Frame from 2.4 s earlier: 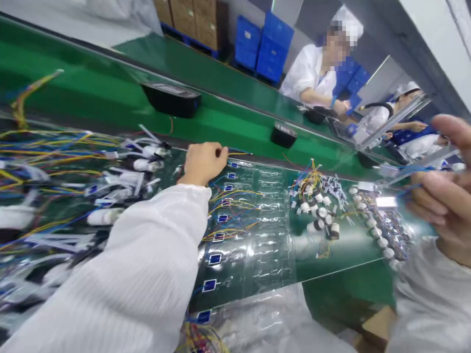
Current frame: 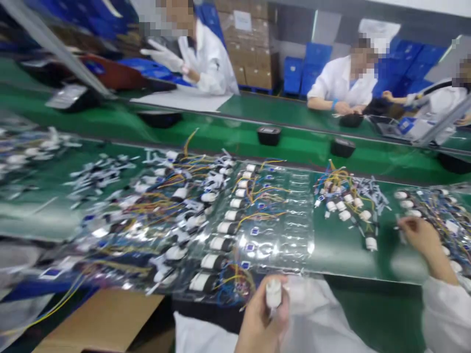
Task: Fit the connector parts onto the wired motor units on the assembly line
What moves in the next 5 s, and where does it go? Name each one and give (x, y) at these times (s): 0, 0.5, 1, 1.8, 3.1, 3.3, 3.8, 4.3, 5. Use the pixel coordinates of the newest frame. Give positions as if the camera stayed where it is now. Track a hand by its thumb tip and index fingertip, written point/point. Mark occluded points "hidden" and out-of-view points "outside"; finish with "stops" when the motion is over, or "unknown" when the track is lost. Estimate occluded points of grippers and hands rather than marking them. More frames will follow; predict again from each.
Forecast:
white and black wired motor: (274, 293) (216, 314) (224, 320) (253, 315) (266, 268) (274, 287) (293, 293) (239, 322) (239, 326)
black connector with white strips: (398, 227) (226, 301) (220, 318) (255, 298) (279, 259) (293, 257) (319, 255) (228, 324) (231, 324)
left hand: (284, 305)/(286, 285) (200, 328)/(233, 304) (216, 336)/(238, 300) (237, 321)/(252, 297) (183, 342)/(199, 318) (163, 319)/(175, 315) (115, 333)/(137, 313) (196, 337)/(210, 329) (217, 334)/(233, 333)
right hand: (394, 218)/(399, 225) (227, 310)/(230, 307) (215, 326)/(216, 325) (253, 306)/(247, 323) (280, 259)/(272, 259) (298, 250)/(293, 244) (317, 247)/(319, 242) (238, 320)/(232, 331) (245, 318)/(224, 346)

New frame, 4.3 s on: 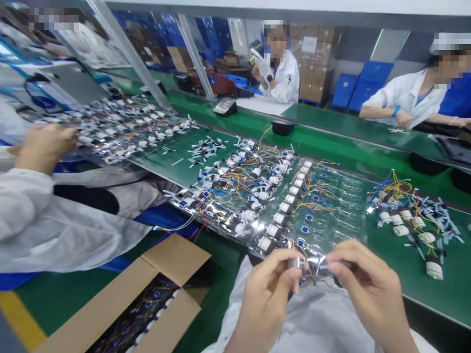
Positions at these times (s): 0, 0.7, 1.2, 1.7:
white and black wired motor: (324, 269) (321, 274) (321, 275) (326, 279)
black connector with white strips: (322, 263) (320, 266) (320, 267) (324, 274)
left hand: (296, 264)/(302, 264) (307, 270)/(325, 272) (308, 267)/(321, 271) (311, 271)/(330, 276)
right hand: (331, 263)/(326, 268) (330, 268)/(320, 277) (328, 267)/(323, 273) (345, 268)/(331, 280)

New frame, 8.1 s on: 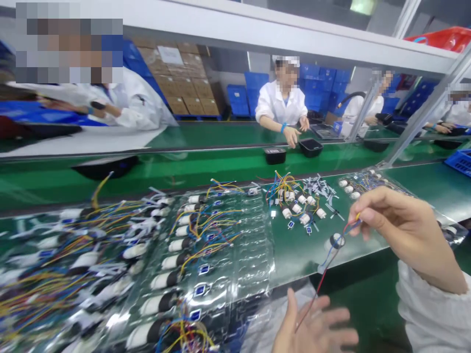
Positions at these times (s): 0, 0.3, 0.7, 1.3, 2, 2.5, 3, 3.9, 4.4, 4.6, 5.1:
white and black wired motor: (335, 242) (289, 298) (278, 309) (277, 300) (204, 331) (189, 340) (179, 352) outside outside outside outside
black connector with white strips: hidden hidden hidden (340, 217) (285, 234) (234, 302) (195, 332) (181, 352) outside hidden hidden
right hand: (358, 210)/(355, 217) (340, 348)/outside (334, 278)/(328, 263) (339, 212)/(342, 210) (299, 229)/(304, 219) (225, 286)/(233, 276) (193, 341)/(191, 349) (187, 347)/outside (201, 345)/outside (209, 349)/outside outside

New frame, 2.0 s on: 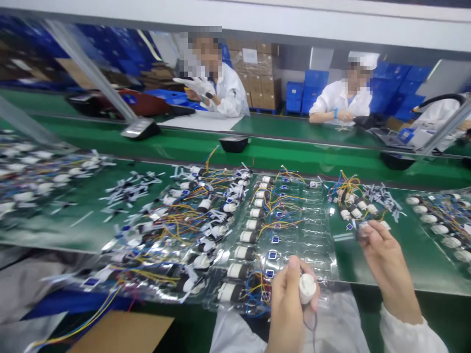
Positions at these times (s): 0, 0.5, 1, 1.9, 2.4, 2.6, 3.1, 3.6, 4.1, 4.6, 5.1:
white and black wired motor: (307, 287) (293, 289) (288, 294) (282, 299) (285, 308) (284, 312) (277, 317) (284, 321) (267, 310) (292, 303) (309, 312)
black connector with white strips: (353, 232) (320, 275) (298, 285) (289, 295) (290, 304) hidden hidden hidden (297, 300) (311, 270) (322, 283)
left hand: (295, 256)/(314, 282) (283, 261)/(296, 286) (268, 278)/(295, 297) (264, 277)/(287, 294) (269, 281)/(288, 298) (273, 285)/(289, 302) (275, 273)/(279, 311) (270, 298)/(280, 320) (250, 278)/(272, 299) (283, 283)/(293, 294) (270, 288)/(281, 267)
right hand: (376, 232)/(375, 223) (315, 259)/(313, 253) (298, 291)/(296, 296) (293, 294)/(288, 304) (297, 297)/(286, 310) (300, 303)/(283, 317) (290, 312)/(280, 325) (288, 313)/(292, 338) (300, 322)/(291, 300) (308, 273)/(304, 281) (317, 285)/(316, 275)

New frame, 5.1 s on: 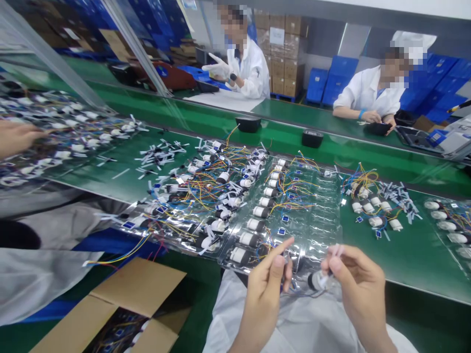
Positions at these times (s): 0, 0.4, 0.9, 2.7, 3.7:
white and black wired motor: (317, 281) (301, 268) (293, 274) hidden (331, 178)
black connector with white strips: (333, 260) (314, 268) (297, 278) (314, 322) (342, 167)
left hand: (283, 253)/(292, 241) (295, 270)/(297, 261) (288, 278)/(296, 276) (304, 320)/(316, 301) (314, 145)/(311, 145)
right hand: (329, 260)/(328, 252) (305, 272)/(300, 272) (297, 279)/(291, 282) (324, 315)/(326, 338) (337, 169)/(339, 165)

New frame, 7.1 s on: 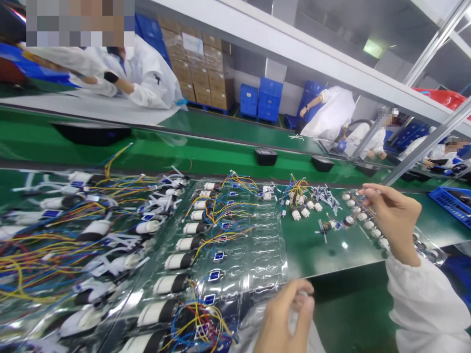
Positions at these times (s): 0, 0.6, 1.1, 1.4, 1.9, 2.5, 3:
white and black wired motor: (347, 222) (340, 229) (352, 228) (359, 227) (347, 231) (313, 242) (281, 261)
white and black wired motor: (330, 226) (326, 231) (312, 230) stops
right hand: (366, 188)/(362, 185) (365, 191)/(361, 189) (386, 188)/(383, 188) (398, 190)/(394, 189) (395, 191)/(392, 191) (357, 302)/(338, 316) (342, 227)/(332, 217)

